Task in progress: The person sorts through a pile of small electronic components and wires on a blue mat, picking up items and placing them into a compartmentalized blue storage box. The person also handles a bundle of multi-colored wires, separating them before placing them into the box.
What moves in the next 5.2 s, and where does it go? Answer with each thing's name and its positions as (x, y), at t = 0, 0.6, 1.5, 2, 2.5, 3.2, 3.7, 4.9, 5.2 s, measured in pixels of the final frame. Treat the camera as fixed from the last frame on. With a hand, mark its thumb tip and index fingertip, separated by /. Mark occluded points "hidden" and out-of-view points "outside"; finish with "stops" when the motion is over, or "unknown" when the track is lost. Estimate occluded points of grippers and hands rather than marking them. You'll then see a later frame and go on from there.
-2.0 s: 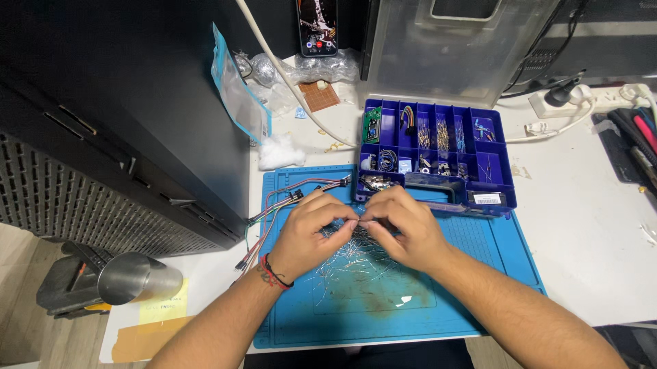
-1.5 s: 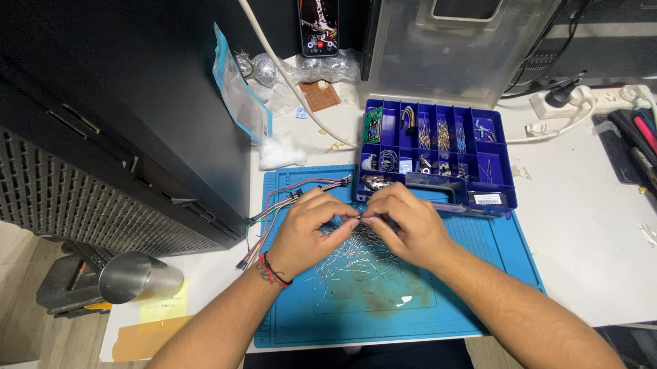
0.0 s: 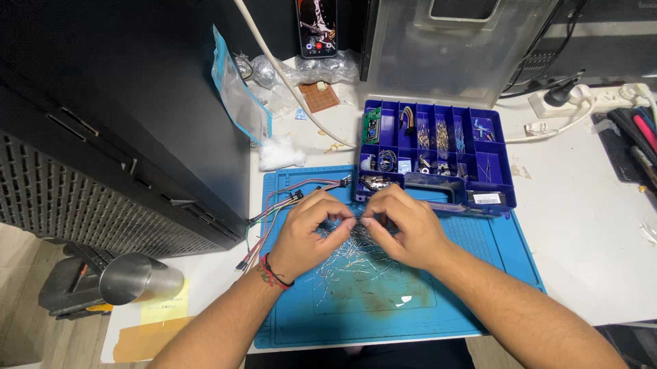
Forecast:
small thin-lead electronic component: (358, 218) (359, 216) (360, 218) (359, 216) (360, 217) (372, 208) hidden hidden hidden
left hand: (352, 217)/(351, 217) (355, 218)/(357, 214) (353, 216)/(355, 213) (351, 214)/(355, 211) (353, 216)/(357, 212) (348, 212)/(347, 197) (354, 214)/(354, 207) (325, 215)/(316, 214) (324, 212)/(318, 218)
right hand: (364, 217)/(368, 217) (366, 218)/(366, 212) (365, 218)/(365, 217) (365, 216)/(364, 215) (367, 213)/(367, 216) (372, 209)/(378, 208) (454, 141)/(465, 145) (358, 235)/(357, 229) (356, 231)/(359, 227)

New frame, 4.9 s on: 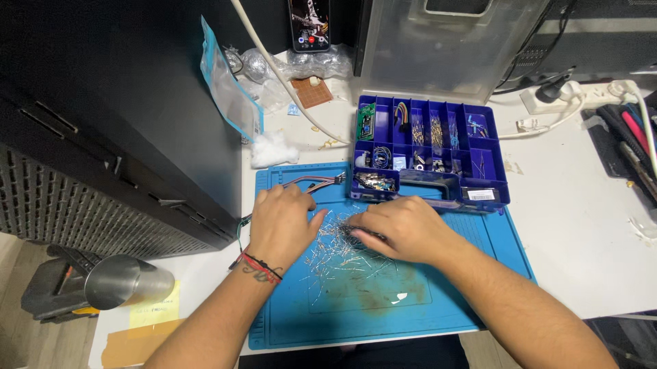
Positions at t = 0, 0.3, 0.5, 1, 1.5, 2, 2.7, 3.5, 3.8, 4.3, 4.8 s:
small thin-lead electronic component: hidden hidden (335, 203) (357, 215) (357, 217) (357, 220) (357, 216) (356, 221) (357, 215) (356, 214) hidden
left hand: (320, 213)/(311, 211) (319, 209)/(313, 216) (329, 206)/(328, 206) (354, 218)/(351, 210) (351, 216)/(352, 214) (350, 216)/(353, 216) (349, 216)/(350, 211) (350, 219)/(350, 220) (346, 213)/(349, 213) (345, 213)/(348, 213) (345, 210)/(347, 201)
right hand: (354, 233)/(353, 226) (352, 229)/(354, 224) (358, 218)/(351, 207) (360, 216)/(363, 214) (361, 218)/(364, 216) (362, 218)/(364, 217) (364, 214)/(366, 215) (360, 220)/(362, 219) (364, 215)/(364, 212) (362, 212)/(361, 211) (378, 192)/(377, 192)

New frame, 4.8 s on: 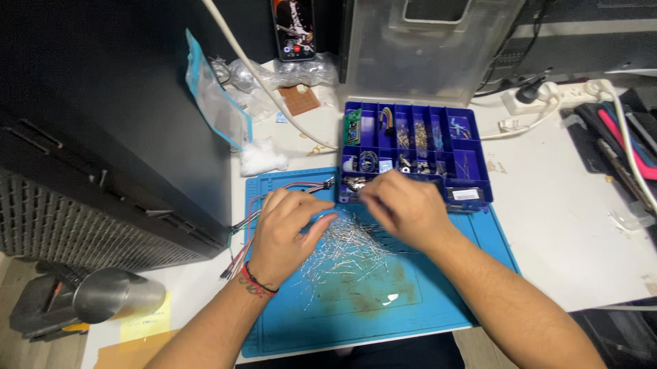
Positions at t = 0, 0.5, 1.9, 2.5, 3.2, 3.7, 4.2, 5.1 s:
long multicolored ribbon jumper cable: hidden hidden (301, 181) (325, 187) (301, 223) (338, 236) (342, 202) (342, 231)
left hand: (333, 214)/(334, 205) (337, 216)/(336, 209) (291, 189)/(296, 185) (310, 197)/(313, 202) (315, 204)/(310, 206) (350, 248)/(346, 228) (320, 207)/(326, 227) (342, 243)/(341, 214)
right hand: (365, 195)/(364, 195) (435, 130)/(441, 125) (367, 195)/(363, 187) (387, 181)/(387, 184) (324, 270)/(312, 248) (344, 233)/(344, 226) (358, 214)/(361, 204) (340, 239)/(337, 217)

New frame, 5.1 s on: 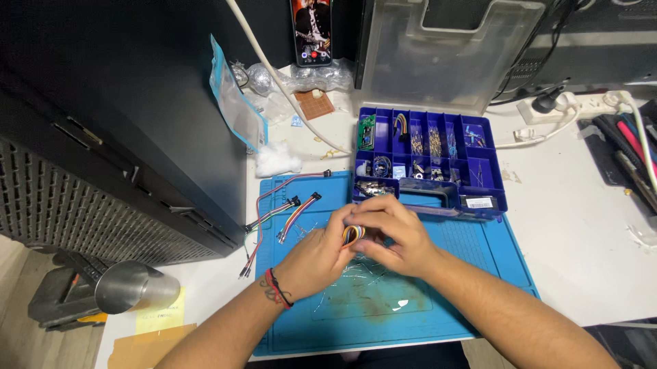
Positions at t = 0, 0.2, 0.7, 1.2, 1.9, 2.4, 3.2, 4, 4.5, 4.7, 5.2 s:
long multicolored ribbon jumper cable: (354, 234) (355, 239) (360, 218) (388, 191) (381, 134) (376, 132) (376, 131) (376, 131) (382, 127) stops
short multicolored ribbon jumper cable: (296, 214) (296, 214) (296, 214) (296, 214) (296, 214) (296, 214) (296, 214) (296, 214) (296, 214) (295, 205) (304, 189)
left hand: (353, 246)/(353, 218) (355, 246)/(359, 208) (351, 230)/(348, 237) (355, 236)/(347, 193) (330, 210)/(325, 204) (312, 204)/(313, 193) (317, 205)/(316, 197) (296, 200)/(295, 182) (291, 215)/(288, 212) (297, 214)/(290, 204) (303, 196)/(311, 187)
right hand: (352, 242)/(350, 221) (351, 241)/(350, 232) (365, 230)/(370, 206) (388, 193)/(393, 186) (388, 125)/(389, 118) (383, 137)/(383, 129) (382, 148)/(385, 129) (385, 140)/(386, 136) (376, 166)/(380, 166) (377, 180)/(376, 181) (365, 192)/(362, 182)

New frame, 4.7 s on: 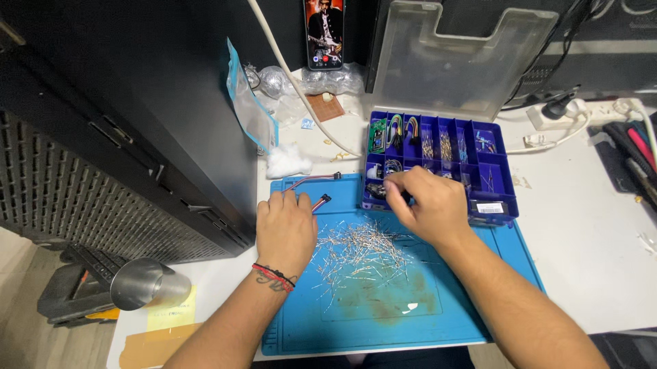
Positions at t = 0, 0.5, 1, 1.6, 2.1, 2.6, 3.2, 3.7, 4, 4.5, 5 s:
short multicolored ribbon jumper cable: (316, 205) (331, 190) (363, 199) (350, 205) (364, 211) (366, 219) (393, 136) stops
left hand: (309, 215)/(302, 205) (316, 197)/(324, 189) (340, 207)/(339, 198) (339, 212)/(350, 187) (349, 217)/(366, 207) (354, 228)/(350, 184) (351, 218)/(349, 201) (348, 216)/(347, 204) (351, 217)/(347, 206) (352, 219)/(349, 210) (350, 219)/(347, 213)
right hand: (390, 183)/(390, 184) (378, 195)/(376, 185) (373, 204)/(371, 197) (348, 232)/(348, 216) (360, 222)/(361, 213) (364, 217)/(357, 211) (400, 133)/(402, 124) (402, 130)/(399, 133) (403, 132)/(401, 133) (399, 145)/(397, 135) (397, 137)/(396, 128)

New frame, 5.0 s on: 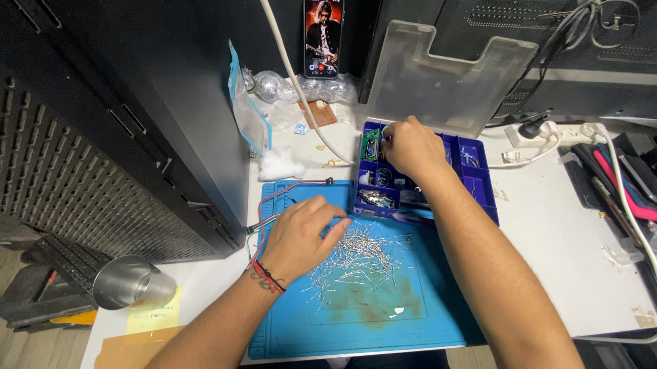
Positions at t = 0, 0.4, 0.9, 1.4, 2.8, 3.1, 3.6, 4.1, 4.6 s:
red and purple jumper cable: (261, 203) (261, 203) (261, 203) (261, 203) (286, 187) (285, 194) (293, 206) (290, 207) (303, 207)
left hand: (345, 222)/(342, 217) (346, 221)/(341, 217) (324, 205)/(325, 193) (321, 226)/(330, 226) (291, 202)/(287, 196) (288, 209)/(279, 210) (283, 210)/(285, 209) (278, 210)/(282, 207) (303, 199)/(304, 191)
right hand: (390, 146)/(388, 138) (394, 146)/(389, 140) (396, 142)/(391, 141) (374, 219)/(369, 215) (375, 221)/(369, 221) stops

